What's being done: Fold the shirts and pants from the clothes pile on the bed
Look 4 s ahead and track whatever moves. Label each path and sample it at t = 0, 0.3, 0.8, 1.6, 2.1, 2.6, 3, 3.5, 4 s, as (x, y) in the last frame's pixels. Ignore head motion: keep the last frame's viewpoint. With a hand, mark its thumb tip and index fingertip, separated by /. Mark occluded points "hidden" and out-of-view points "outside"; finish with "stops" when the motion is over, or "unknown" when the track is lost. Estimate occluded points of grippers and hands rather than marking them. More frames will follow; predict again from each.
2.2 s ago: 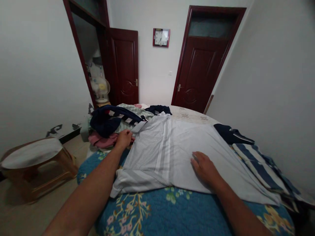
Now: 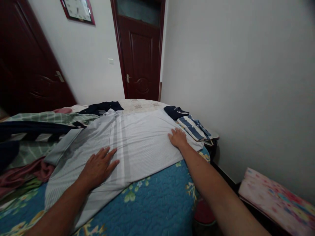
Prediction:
left hand: (115, 161)/(115, 150) (115, 160)/(114, 149) (112, 159)/(109, 149) (102, 157)/(92, 151) (102, 156)/(92, 151) (103, 154)/(94, 149) (104, 154)/(94, 149) (131, 170)/(133, 157) (90, 196)/(92, 178)
right hand: (168, 134)/(171, 130) (174, 133)/(177, 129) (165, 129)/(169, 125) (152, 139)/(153, 133) (169, 143)/(173, 136) (191, 146)/(194, 142) (205, 145)/(203, 146) (159, 152)/(160, 142) (176, 147)/(178, 140)

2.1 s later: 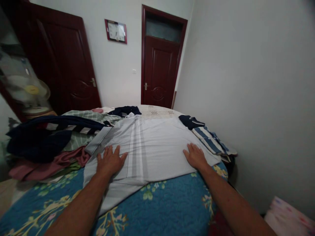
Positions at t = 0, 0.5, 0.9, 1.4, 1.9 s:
left hand: (125, 153)/(117, 147) (126, 151)/(118, 146) (126, 151)/(118, 146) (149, 170)/(150, 158) (116, 185)/(117, 170)
right hand: (184, 151)/(188, 145) (207, 157)/(210, 154) (222, 159)/(220, 160) (175, 158)/(176, 148) (191, 156)/(193, 150)

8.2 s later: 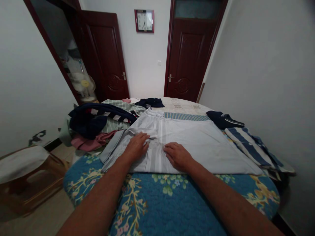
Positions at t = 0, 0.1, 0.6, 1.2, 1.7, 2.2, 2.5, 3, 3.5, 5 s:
left hand: (147, 144)/(151, 137) (146, 144)/(148, 137) (138, 140)/(141, 131) (141, 140)/(140, 133) (136, 137)/(136, 133) (134, 136)/(135, 133) (130, 135)/(132, 133) (130, 132)/(132, 129) (149, 146)/(149, 140) (149, 135)/(145, 129)
right hand: (167, 154)/(163, 151) (165, 156)/(160, 151) (166, 156)/(162, 149) (169, 151)/(168, 144) (171, 147)/(168, 142) (155, 133)/(155, 133) (162, 129)/(162, 130) (159, 132)/(157, 131) (153, 142)/(154, 136) (161, 142)/(163, 134)

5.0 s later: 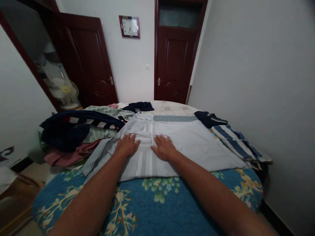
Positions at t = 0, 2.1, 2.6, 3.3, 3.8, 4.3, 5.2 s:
light gray striped polo shirt: (165, 146) (165, 146) (165, 146) (165, 150) (163, 153) (163, 158) (165, 151)
left hand: (139, 140)/(135, 135) (120, 173)/(115, 157) (127, 176)/(128, 160) (131, 126)/(130, 123) (132, 123)/(127, 122) (138, 119)/(135, 119) (138, 115)/(139, 114)
right hand: (152, 147)/(154, 138) (195, 133)/(198, 130) (196, 131)/(197, 132) (192, 132)/(192, 128) (194, 124)/(192, 121) (195, 123)/(196, 122) (207, 122)/(207, 123)

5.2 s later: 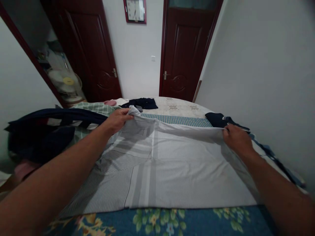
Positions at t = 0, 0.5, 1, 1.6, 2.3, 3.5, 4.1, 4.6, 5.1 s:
light gray striped polo shirt: (167, 161) (164, 167) (166, 170) (164, 163) (164, 168) (164, 171) stops
left hand: (136, 118)/(137, 115) (117, 164)/(121, 159) (94, 156)/(102, 153) unknown
right hand: (224, 130)/(223, 130) (233, 155)/(229, 153) (238, 155)/(234, 152) (239, 162)/(237, 162) (226, 144)/(221, 139) (189, 148)/(184, 141) (191, 149)/(195, 142) (215, 145)/(223, 142) (199, 148)/(199, 142)

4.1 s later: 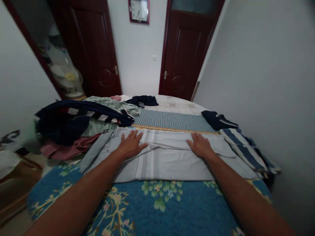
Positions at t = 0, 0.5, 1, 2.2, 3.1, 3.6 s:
left hand: (147, 144)/(143, 134) (144, 145)/(143, 136) (146, 157)/(146, 154) unknown
right hand: (188, 140)/(191, 134) (208, 137)/(215, 135) (194, 139)/(194, 134) (200, 139)/(204, 136) (155, 174)/(151, 175) (155, 161)/(151, 149)

